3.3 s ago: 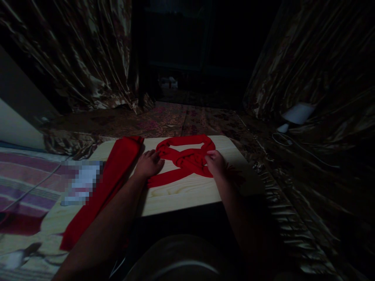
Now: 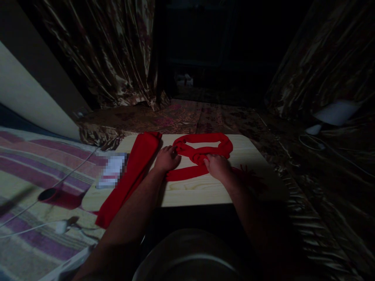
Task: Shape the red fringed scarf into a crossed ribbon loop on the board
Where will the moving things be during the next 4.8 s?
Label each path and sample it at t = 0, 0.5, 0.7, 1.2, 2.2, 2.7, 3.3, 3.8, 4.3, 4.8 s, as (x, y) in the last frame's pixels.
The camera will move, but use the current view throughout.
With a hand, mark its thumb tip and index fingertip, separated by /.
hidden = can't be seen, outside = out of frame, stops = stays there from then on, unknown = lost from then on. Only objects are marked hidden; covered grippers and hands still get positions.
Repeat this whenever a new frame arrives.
red fringed scarf: (202, 155) (203, 154) (202, 155) (200, 153) (202, 152) (201, 152) (218, 141) (216, 135) (217, 134) (221, 134)
left hand: (179, 155)/(176, 147) (198, 157)/(194, 156) (199, 161)/(195, 157) (194, 153)/(192, 150) (197, 147)/(201, 149) (190, 146)/(186, 147) (180, 147)/(178, 143) (181, 146)/(180, 143) (183, 146)/(183, 143) (198, 164)/(203, 163)
right hand: (205, 159)/(207, 160) (205, 160)/(207, 160) (205, 160)/(207, 160) (204, 155)/(202, 150) (198, 162)/(200, 161) (209, 146)/(206, 145) (255, 131)/(254, 134) (236, 143)/(238, 142) (229, 150)/(231, 145) (200, 162)/(192, 151)

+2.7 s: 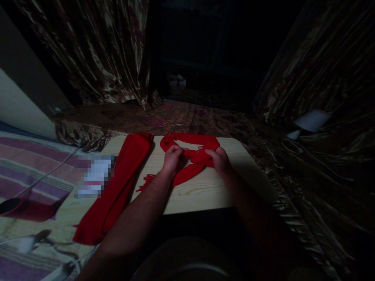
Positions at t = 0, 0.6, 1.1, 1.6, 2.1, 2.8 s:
red fringed scarf: (195, 155) (212, 145) (210, 138) (211, 137) (215, 138) (220, 140)
left hand: (184, 150)/(180, 151) (173, 150)/(172, 146) (175, 150)/(174, 146) (177, 149)/(176, 146) (192, 169)/(198, 168) (176, 150)/(177, 141)
right hand: (204, 150)/(200, 149) (247, 136)/(246, 138) (229, 147)/(231, 145) (222, 153)/(224, 148) (193, 165)/(186, 154) (211, 153)/(209, 147)

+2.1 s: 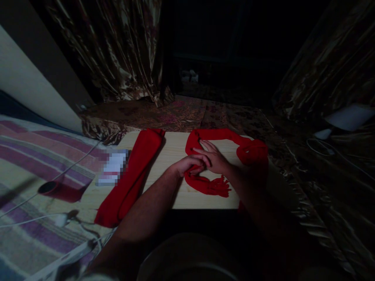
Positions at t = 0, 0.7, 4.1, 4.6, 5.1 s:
red fringed scarf: (229, 135) (234, 137) (226, 145) (220, 155) (208, 156)
left hand: (203, 166)/(209, 165) (187, 146)/(188, 137) (164, 139)/(162, 140) (155, 151)/(147, 150) (174, 160)/(171, 157)
right hand: (204, 162)/(196, 151) (223, 151)/(221, 144) (251, 144)/(251, 142) (248, 152)/(245, 145) (216, 153)/(210, 146)

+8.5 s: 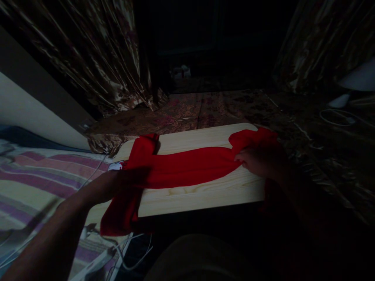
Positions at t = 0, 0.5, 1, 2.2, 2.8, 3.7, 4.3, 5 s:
red fringed scarf: (210, 163) (209, 164) (209, 159) (215, 160) (215, 161) (202, 140) (193, 147) (194, 143)
left hand: (131, 182)/(137, 181) (125, 182)/(128, 179) (131, 161)/(121, 165) (197, 181)/(196, 163) (200, 182)/(200, 165) (202, 157)/(197, 146) (180, 150)/(181, 146) (176, 150)/(176, 149)

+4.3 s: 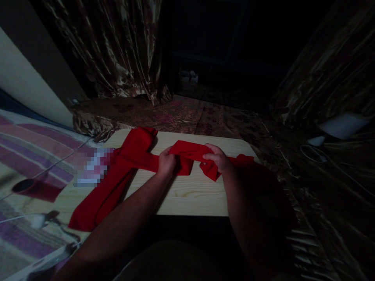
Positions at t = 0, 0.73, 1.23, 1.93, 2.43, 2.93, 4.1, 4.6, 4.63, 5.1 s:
red fringed scarf: (192, 151) (194, 147) (195, 147) (191, 153) (190, 152) (192, 158) (185, 156) (182, 155) (183, 155) (190, 148)
left hand: (178, 151)/(180, 147) (174, 150)/(175, 149) (172, 151)/(173, 149) (167, 150)/(167, 148) (167, 148)/(168, 146) (169, 149)/(168, 147) (166, 149)/(166, 146) stops
right hand: (202, 156)/(200, 149) (223, 150)/(221, 148) (244, 144)/(243, 138) (238, 169)/(236, 166) (206, 153)/(206, 153) (214, 164)/(215, 166) (187, 169)/(192, 164) (185, 168)/(189, 162) (186, 167)/(189, 162) (205, 154)/(204, 152)

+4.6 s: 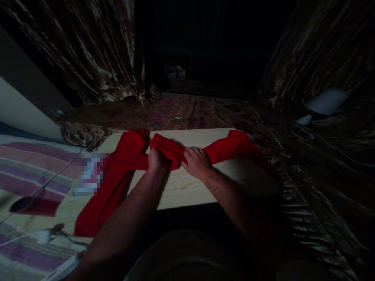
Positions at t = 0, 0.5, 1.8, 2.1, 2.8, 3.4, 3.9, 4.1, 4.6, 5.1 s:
red fringed scarf: (177, 151) (183, 143) (183, 145) (184, 146) (179, 159) (183, 156) (183, 153) (186, 155) (188, 155) (187, 152)
right hand: (182, 162)/(184, 157) (198, 147)/(197, 145) (208, 152)/(202, 145) (209, 151)/(205, 146) (193, 158)/(188, 158) (194, 158)/(192, 154) (192, 159)/(192, 156) (206, 145)/(206, 146) (235, 145)/(236, 143) (252, 129)/(254, 124)

